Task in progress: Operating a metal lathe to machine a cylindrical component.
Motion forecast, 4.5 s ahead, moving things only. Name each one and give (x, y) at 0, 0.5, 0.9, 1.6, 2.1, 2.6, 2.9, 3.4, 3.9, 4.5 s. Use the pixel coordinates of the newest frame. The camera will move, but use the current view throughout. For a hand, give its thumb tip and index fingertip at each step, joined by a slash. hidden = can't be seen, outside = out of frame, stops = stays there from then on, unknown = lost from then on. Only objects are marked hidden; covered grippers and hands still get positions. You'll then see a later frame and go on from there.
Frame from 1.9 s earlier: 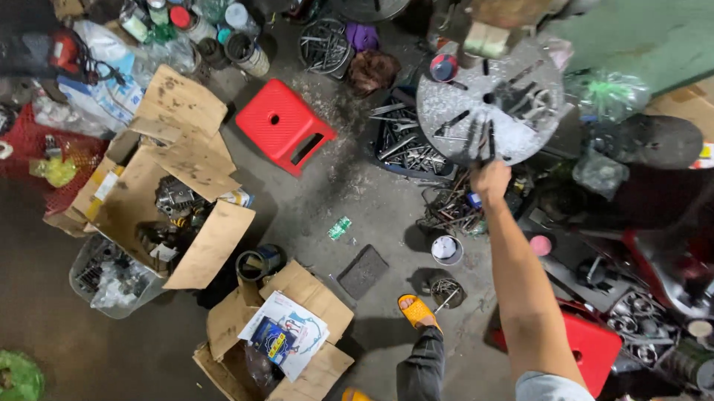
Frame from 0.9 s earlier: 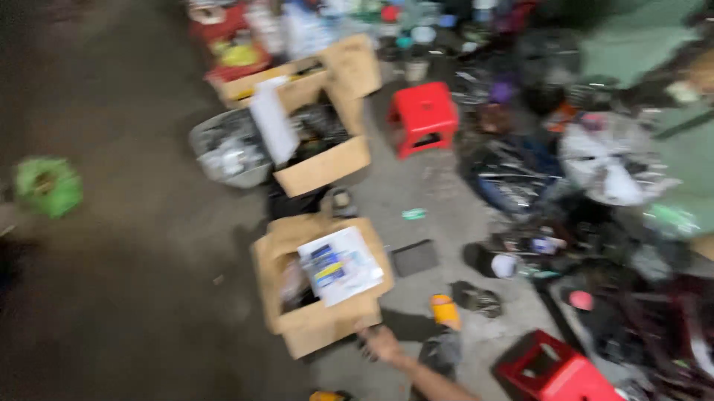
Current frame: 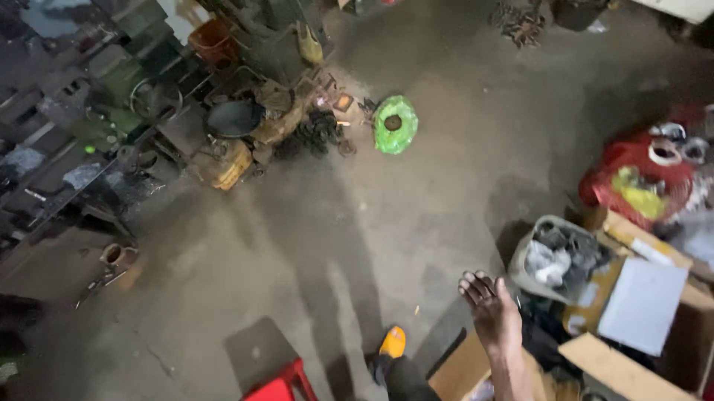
small dark cylindrical metal part: (482, 293) (417, 67) outside outside outside outside hidden hidden hidden hidden
right hand: (502, 281)/(476, 277) (427, 52)/(416, 59) outside outside outside outside outside outside outside outside

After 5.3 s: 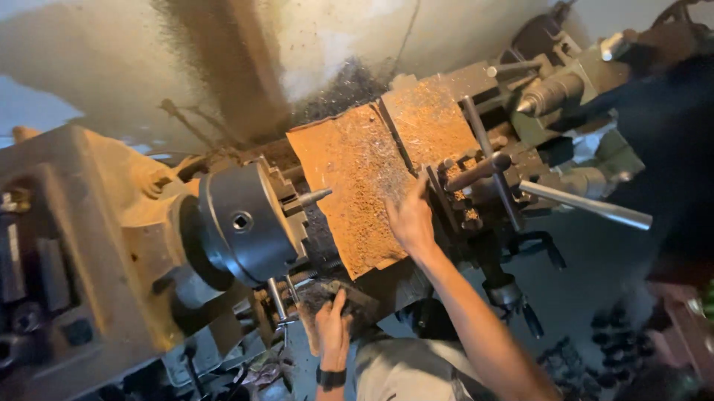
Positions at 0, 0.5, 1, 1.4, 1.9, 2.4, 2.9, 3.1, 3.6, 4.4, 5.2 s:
square-shank lathe cutting tool: (355, 297) (419, 204) (433, 202) (436, 188) (441, 185) (443, 189) (438, 187) (439, 190) (425, 184) (424, 189) (436, 182)
steel T-handle wrench: (486, 168) (486, 168) (486, 168) (486, 168) (515, 166) (520, 175) (520, 175) (494, 183) (488, 168) (470, 141) (486, 144)
left hand: (341, 291)/(344, 295) (407, 193)/(410, 193) (427, 182)/(421, 180) (423, 169)/(431, 171) (426, 165)/(437, 169) (427, 168)/(439, 174) (425, 169)/(436, 176) (426, 171)/(434, 167) (413, 168)/(421, 169) (410, 169)/(418, 176) (421, 166)/(434, 165)
right hand: (387, 200)/(425, 173) (442, 314)/(441, 296) (459, 308)/(452, 287) (563, 131)/(542, 120) (528, 254)/(508, 236) (532, 252)/(517, 248) (559, 183)/(563, 159) (502, 207)/(490, 155) (472, 167)/(490, 156) (477, 145)/(444, 146) (497, 183)/(470, 176)

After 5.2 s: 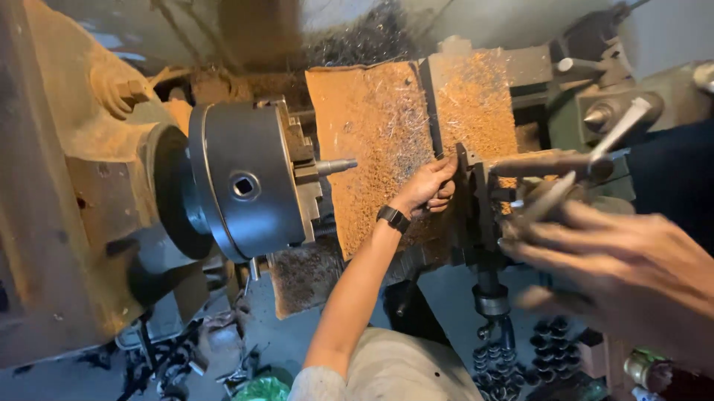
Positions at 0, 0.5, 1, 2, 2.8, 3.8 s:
square-shank lathe cutting tool: (466, 184) (467, 181) (465, 181) (443, 196) hidden (464, 165)
steel T-handle wrench: (575, 167) (576, 169) (577, 170) (575, 202) (514, 151) hidden
left hand: (453, 161)/(466, 162) (453, 158)/(467, 156) (453, 160)/(465, 158) (434, 167)/(441, 174) (517, 161)/(504, 120) (358, 299)/(350, 295)

